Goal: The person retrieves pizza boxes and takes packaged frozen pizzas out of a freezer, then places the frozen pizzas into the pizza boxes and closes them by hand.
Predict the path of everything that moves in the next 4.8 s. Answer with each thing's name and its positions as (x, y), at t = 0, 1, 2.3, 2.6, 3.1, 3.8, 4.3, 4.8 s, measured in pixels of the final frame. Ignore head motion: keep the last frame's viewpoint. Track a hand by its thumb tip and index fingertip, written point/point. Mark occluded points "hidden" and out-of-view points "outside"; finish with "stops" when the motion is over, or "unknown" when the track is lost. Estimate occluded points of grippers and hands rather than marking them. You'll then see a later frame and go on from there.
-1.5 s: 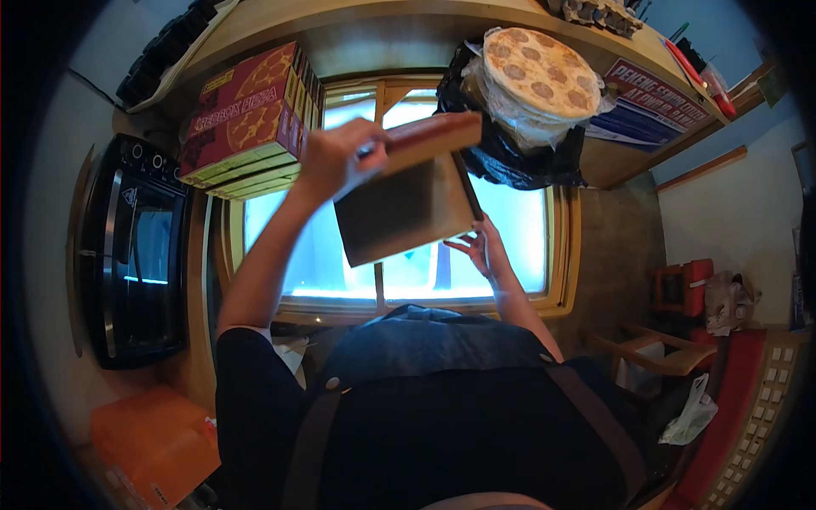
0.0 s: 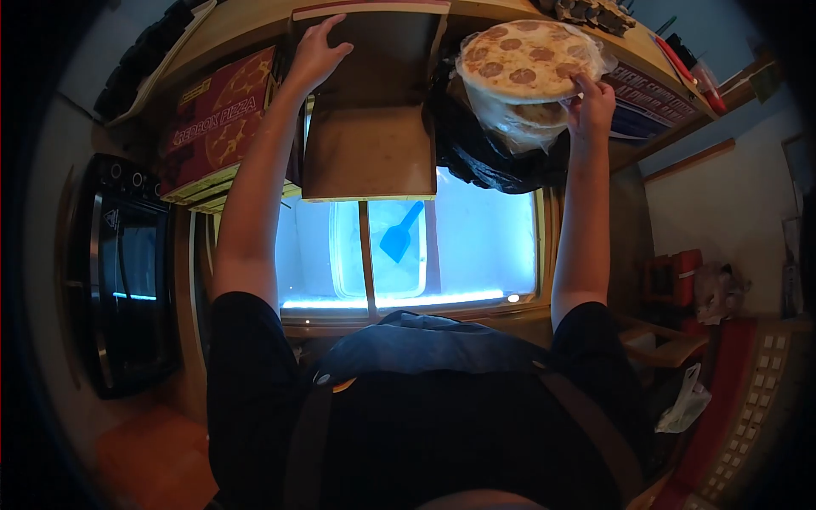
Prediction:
red pizza box: (217, 125) (217, 125) (198, 129) (329, 133) (364, 143) (363, 134) (355, 140) (371, 134)
plastic-wrapped pepperoni pizza: (528, 60) (374, 139) hidden hidden hidden hidden hidden hidden
plastic-wrapped pepperoni pizza: (529, 115) (529, 115) (529, 115) (529, 115) (529, 115) (529, 115) (529, 115) (515, 77)
left hand: (348, 44)/(342, 13) (358, 94)/(353, 69) (197, 198)/(176, 167) (297, 219)/(261, 164) (379, 206)/(379, 178) (350, 216)/(353, 186) (356, 212)/(351, 194) (363, 196)/(358, 177)
right hand: (576, 71)/(588, 77) (394, 153)/(408, 146) (401, 195)/(390, 179) (412, 191)/(402, 175) (426, 206)/(422, 194) (371, 182)/(371, 171) outside (523, 60)/(539, 52)

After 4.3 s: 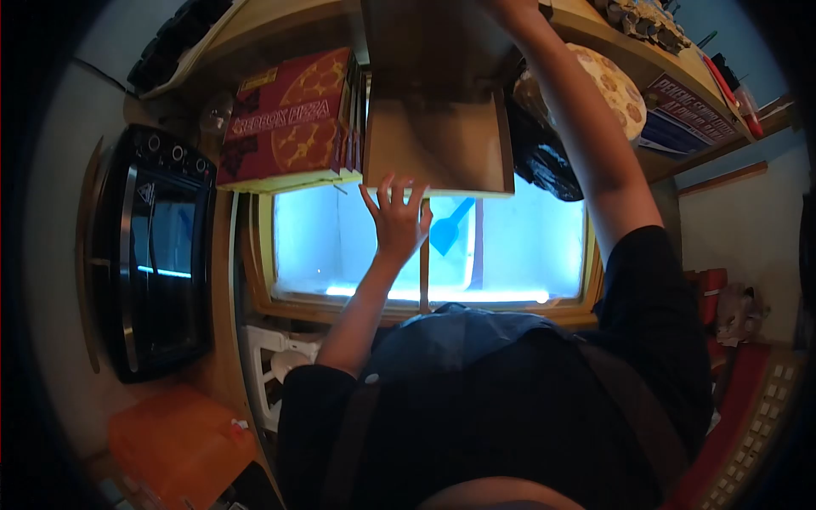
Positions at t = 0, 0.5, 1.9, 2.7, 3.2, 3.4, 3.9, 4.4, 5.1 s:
red pizza box: (437, 134) (460, 127) (501, 146) (501, 146) (501, 146) (501, 146) (455, 112) (444, 124) (440, 151)
plastic-wrapped pepperoni pizza: (602, 92) (588, 89) (512, 93) (466, 147) (437, 142) (451, 145) (443, 144) (443, 144) hidden
left hand: (428, 207)/(427, 188) (441, 191)/(437, 172) (461, 97)/(463, 87) (462, 119)/(435, 95) (392, 132)/(392, 126) (401, 130)/(371, 113) (371, 36)/(339, 15) (404, 81)/(364, 38) (396, 200)/(376, 163)
right hand: outside (600, 74)/(613, 67) (625, 129)/(614, 136) (620, 132)/(613, 119) (601, 129)/(609, 123) (597, 99)/(605, 91) outside/(516, 4) (554, 46)/(538, 44) (505, 204)/(510, 175)

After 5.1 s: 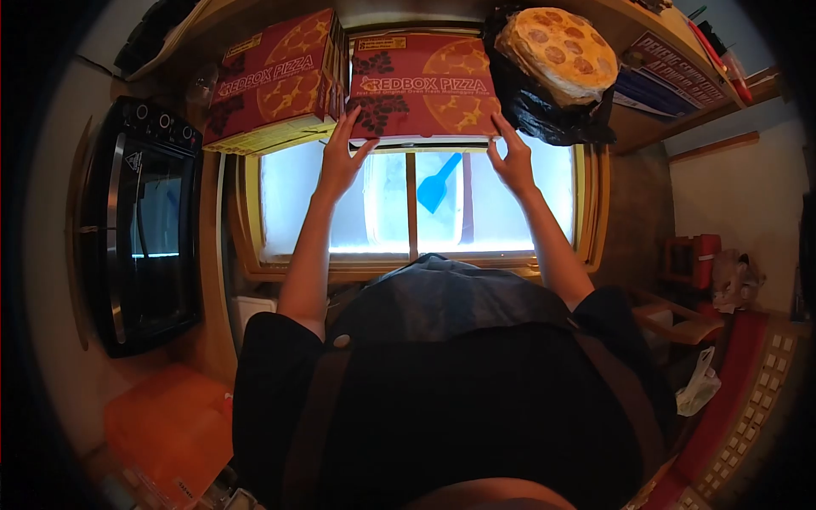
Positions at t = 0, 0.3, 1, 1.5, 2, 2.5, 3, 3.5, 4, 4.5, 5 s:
red pizza box: (422, 87) (423, 89) (427, 118) (504, 222) (534, 206) (534, 209) (541, 212) stops
red pizza box: (268, 76) (268, 76) (268, 76) (268, 76) (268, 76) (268, 76) (332, 125) (424, 246) (424, 212) (417, 219) (416, 217)
left hand: (380, 142)/(360, 108) (376, 143)/(360, 114) (362, 176)/(365, 179) (453, 276)/(448, 258) (498, 261)/(478, 251) (384, 163)/(366, 140) (356, 190)/(354, 164) (449, 317)/(456, 300) (440, 275)/(449, 268) (352, 237)/(344, 230) (345, 237)/(353, 228)
right hand: (491, 144)/(495, 115) (488, 144)/(492, 120) (503, 167)/(497, 165) (558, 278)/(552, 269) (581, 250)/(585, 257) (588, 246)/(596, 232) (577, 231)/(586, 221) (486, 246)/(478, 247) (480, 261)/(484, 238) (437, 282)/(429, 268) (424, 279)/(422, 272)

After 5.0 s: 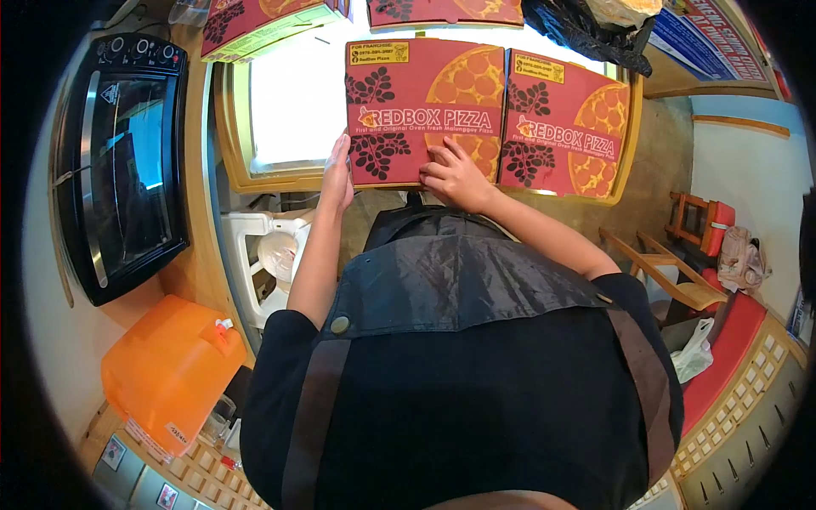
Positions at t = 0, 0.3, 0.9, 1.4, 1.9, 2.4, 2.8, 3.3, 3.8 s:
red pizza box: (425, 113) (424, 110) (446, 136) (466, 59) stops
plastic-wrapped pepperoni pizza: (630, 6) (630, 6) (630, 6) outside outside outside outside outside (477, 77)
left hand: (341, 138)/(351, 129) (324, 146)/(349, 134) (346, 157)/(350, 153) (327, 136)/(332, 128) (340, 126)/(343, 120) (334, 127)/(339, 117) (336, 136)/(341, 127) (327, 120)/(331, 110) (415, 75)/(410, 63)
right hand: (431, 187)/(428, 179) (432, 186)/(427, 177) outside outside/(655, 10) outside outside outside outside (546, 77)/(533, 59)

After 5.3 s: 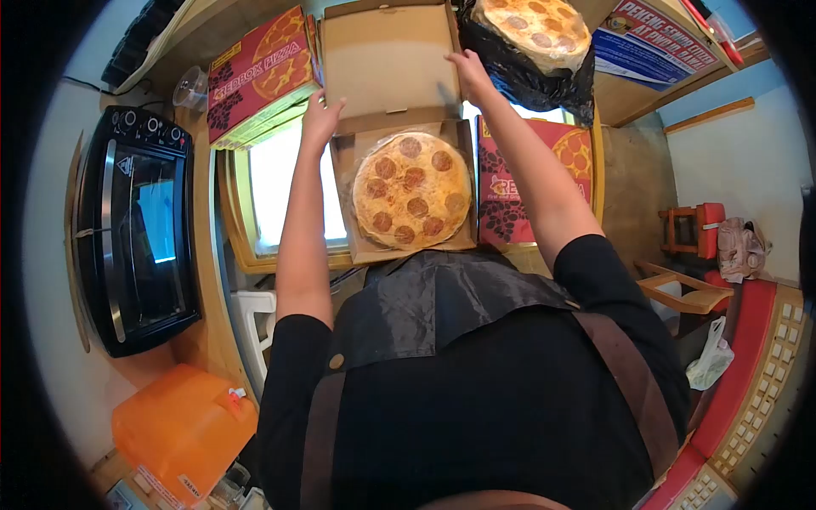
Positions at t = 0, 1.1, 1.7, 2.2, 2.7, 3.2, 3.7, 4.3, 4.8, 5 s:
red pizza box: (403, 166) (410, 194) (405, 191) (404, 190) (389, 172) (545, 182) stops
left hand: (341, 100)/(326, 93) (364, 228)/(342, 194) (387, 258)/(361, 210) (363, 222)/(352, 210) (334, 221)/(334, 204) (504, 205)/(475, 201) (277, 125)/(265, 88) (257, 120)/(254, 112) (223, 127)/(197, 134) (220, 128)/(221, 146)
right hand: (445, 55)/(459, 50) (459, 257)/(458, 186) (463, 243)/(443, 209) (441, 245)/(440, 208) (460, 192)/(490, 141) (583, 196)/(600, 186) (628, 205)/(589, 140) (612, 486)/(520, 494) (439, 91)/(433, 85) (442, 100)/(440, 109)

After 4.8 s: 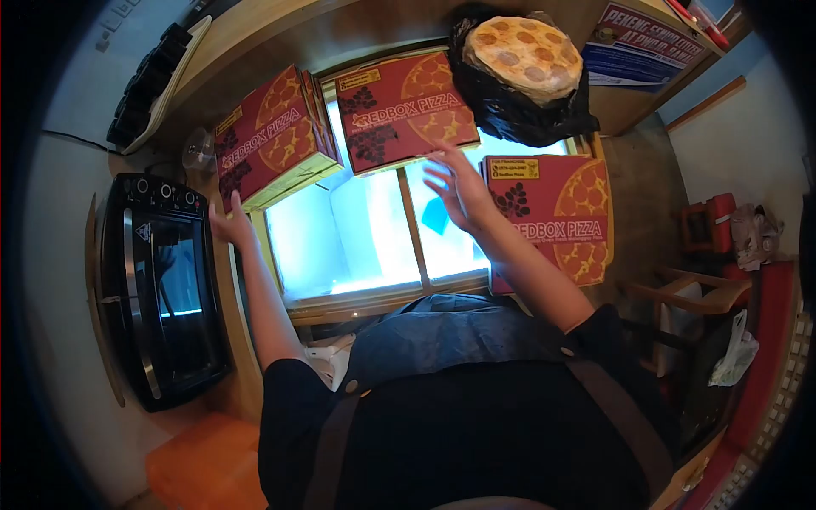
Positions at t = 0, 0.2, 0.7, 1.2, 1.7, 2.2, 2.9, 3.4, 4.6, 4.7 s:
red pizza box: (264, 136) (266, 135) (260, 157) (392, 236) (400, 231) (390, 232) (409, 231) (406, 219) stops
plastic-wrapped pepperoni pizza: (525, 52) (525, 52) (525, 52) (525, 52) (525, 52) (525, 52) (525, 52) (523, 53) (503, 39) (504, 36)
left hand: (237, 193)/(212, 200) (234, 194)/(237, 209) (236, 221)/(236, 216) (368, 295)/(358, 285) (366, 297)/(366, 288) (361, 306)/(361, 295) (376, 311)/(369, 302) (338, 296)/(333, 287) (333, 286)/(328, 278) (335, 286)/(329, 277)
right hand: (441, 153)/(434, 144) (445, 152)/(444, 157) (429, 118)/(429, 124) (429, 226)/(422, 206) (423, 293)/(415, 285) (403, 292)/(395, 284) (552, 65)/(559, 75) (551, 57)/(551, 68) (515, 39)/(517, 40) (521, 35)/(535, 43)

